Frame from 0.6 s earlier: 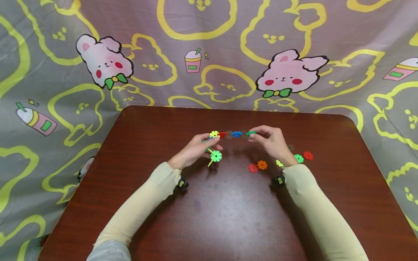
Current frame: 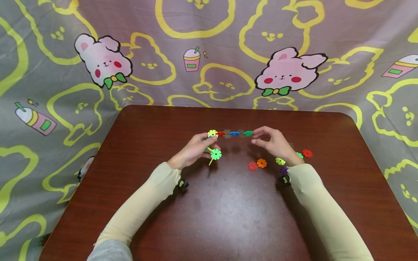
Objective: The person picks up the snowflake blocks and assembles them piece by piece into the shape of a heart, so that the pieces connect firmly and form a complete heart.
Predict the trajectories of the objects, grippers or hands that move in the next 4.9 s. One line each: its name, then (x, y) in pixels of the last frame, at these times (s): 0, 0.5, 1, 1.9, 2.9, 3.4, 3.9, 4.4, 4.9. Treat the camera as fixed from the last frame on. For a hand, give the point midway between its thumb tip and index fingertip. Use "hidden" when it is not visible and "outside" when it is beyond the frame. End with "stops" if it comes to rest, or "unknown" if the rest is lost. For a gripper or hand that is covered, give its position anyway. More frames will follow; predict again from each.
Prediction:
multicolored snowflake block chain: (219, 134) (214, 130) (213, 129) (211, 125) (210, 126) (211, 125) (210, 127) (209, 128) (205, 130)
red snowflake block: (253, 166) (252, 166) (250, 163) (224, 158) (224, 155) (226, 155) (226, 154) (226, 154) (221, 156)
left hand: (217, 140) (214, 136) (214, 135) (217, 129) (222, 133) (224, 134) (224, 136) (221, 135) (216, 136)
right hand: (252, 139) (253, 167) (252, 164) (225, 158) (227, 154) (226, 153) (227, 153) (227, 153) (249, 156)

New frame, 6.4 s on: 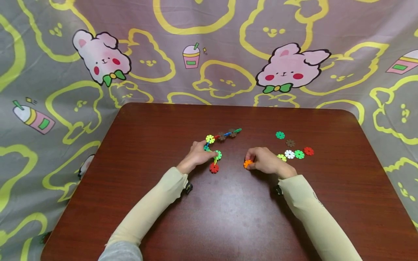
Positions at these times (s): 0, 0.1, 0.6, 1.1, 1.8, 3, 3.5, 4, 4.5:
multicolored snowflake block chain: (211, 138) (211, 139) (209, 150) (208, 149) (211, 143) (211, 142) (211, 141) (210, 136) (209, 133)
red snowflake block: (214, 168) (212, 168) (222, 177) (220, 178) (215, 172) (215, 170) (216, 169) (211, 164) (205, 158)
orange snowflake block: (248, 164) (244, 164) (228, 167) (224, 167) (224, 170) (220, 169) (220, 167) (217, 164) (210, 160)
left hand: (212, 148) (211, 147) (204, 150) (206, 162) (211, 173) (214, 172) (216, 170) (211, 165) (203, 159)
right hand: (247, 166) (244, 165) (229, 168) (225, 169) (226, 172) (222, 172) (222, 169) (227, 162) (270, 156)

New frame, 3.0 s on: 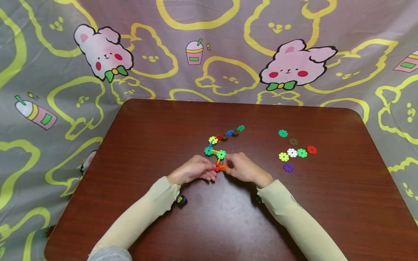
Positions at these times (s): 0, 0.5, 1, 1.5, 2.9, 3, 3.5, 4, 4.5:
multicolored snowflake block chain: (214, 140) (213, 139) (212, 134) (212, 131) stops
red snowflake block: (217, 167) (218, 167) (213, 162) (207, 155) (205, 155) (206, 155) (207, 156) hidden hidden
orange snowflake block: (223, 167) (222, 165) (219, 162) (213, 158) stops
yellow snowflake block: (283, 157) (283, 157) (283, 157) hidden (252, 156) (246, 156) (226, 159) (222, 158) (221, 156)
left hand: (216, 170) (218, 168) (213, 162) (205, 157) (209, 151) (210, 153) stops
right hand: (224, 170) (224, 167) (229, 160) (273, 155) (252, 156) (246, 156) (226, 158) (222, 157) (222, 156)

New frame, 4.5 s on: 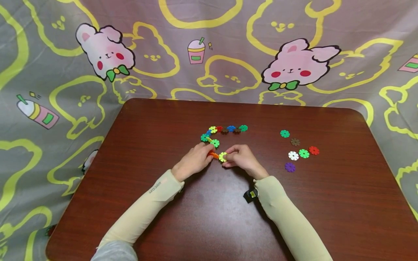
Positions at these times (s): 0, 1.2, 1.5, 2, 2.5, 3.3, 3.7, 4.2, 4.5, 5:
dark green snowflake block: (285, 133) (285, 133) (285, 133) (284, 134) (284, 134) (282, 138) (265, 141) (237, 151) (227, 154) (224, 153)
right hand: (223, 156) (223, 156) (227, 154) (271, 137) (285, 134) (283, 139) (266, 141) (237, 151) (227, 154) (224, 154)

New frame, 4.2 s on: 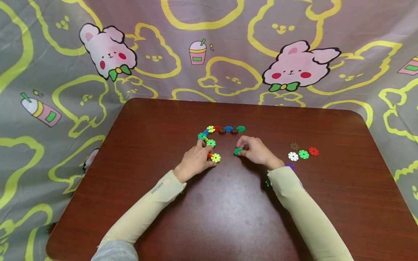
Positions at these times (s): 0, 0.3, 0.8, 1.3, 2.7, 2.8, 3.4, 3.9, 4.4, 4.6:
dark green snowflake block: (238, 151) (228, 154) (224, 153) (224, 154) (222, 153) (222, 153) (221, 155) stops
right hand: (238, 152) (228, 154) (224, 154) (223, 154) (222, 154) (222, 155) (221, 156) (220, 156) (244, 149) (267, 148)

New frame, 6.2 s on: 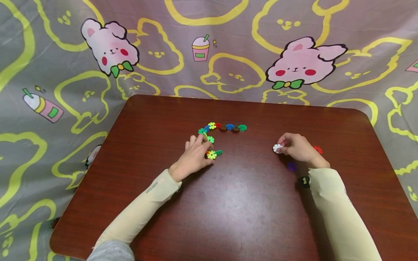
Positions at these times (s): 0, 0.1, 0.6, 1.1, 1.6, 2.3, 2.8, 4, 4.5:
white snowflake block: (278, 149) (269, 148) (235, 152) (227, 152) (226, 152) (225, 154) stops
right hand: (279, 149) (271, 149) (236, 152) (228, 152) (227, 153) (226, 154) stops

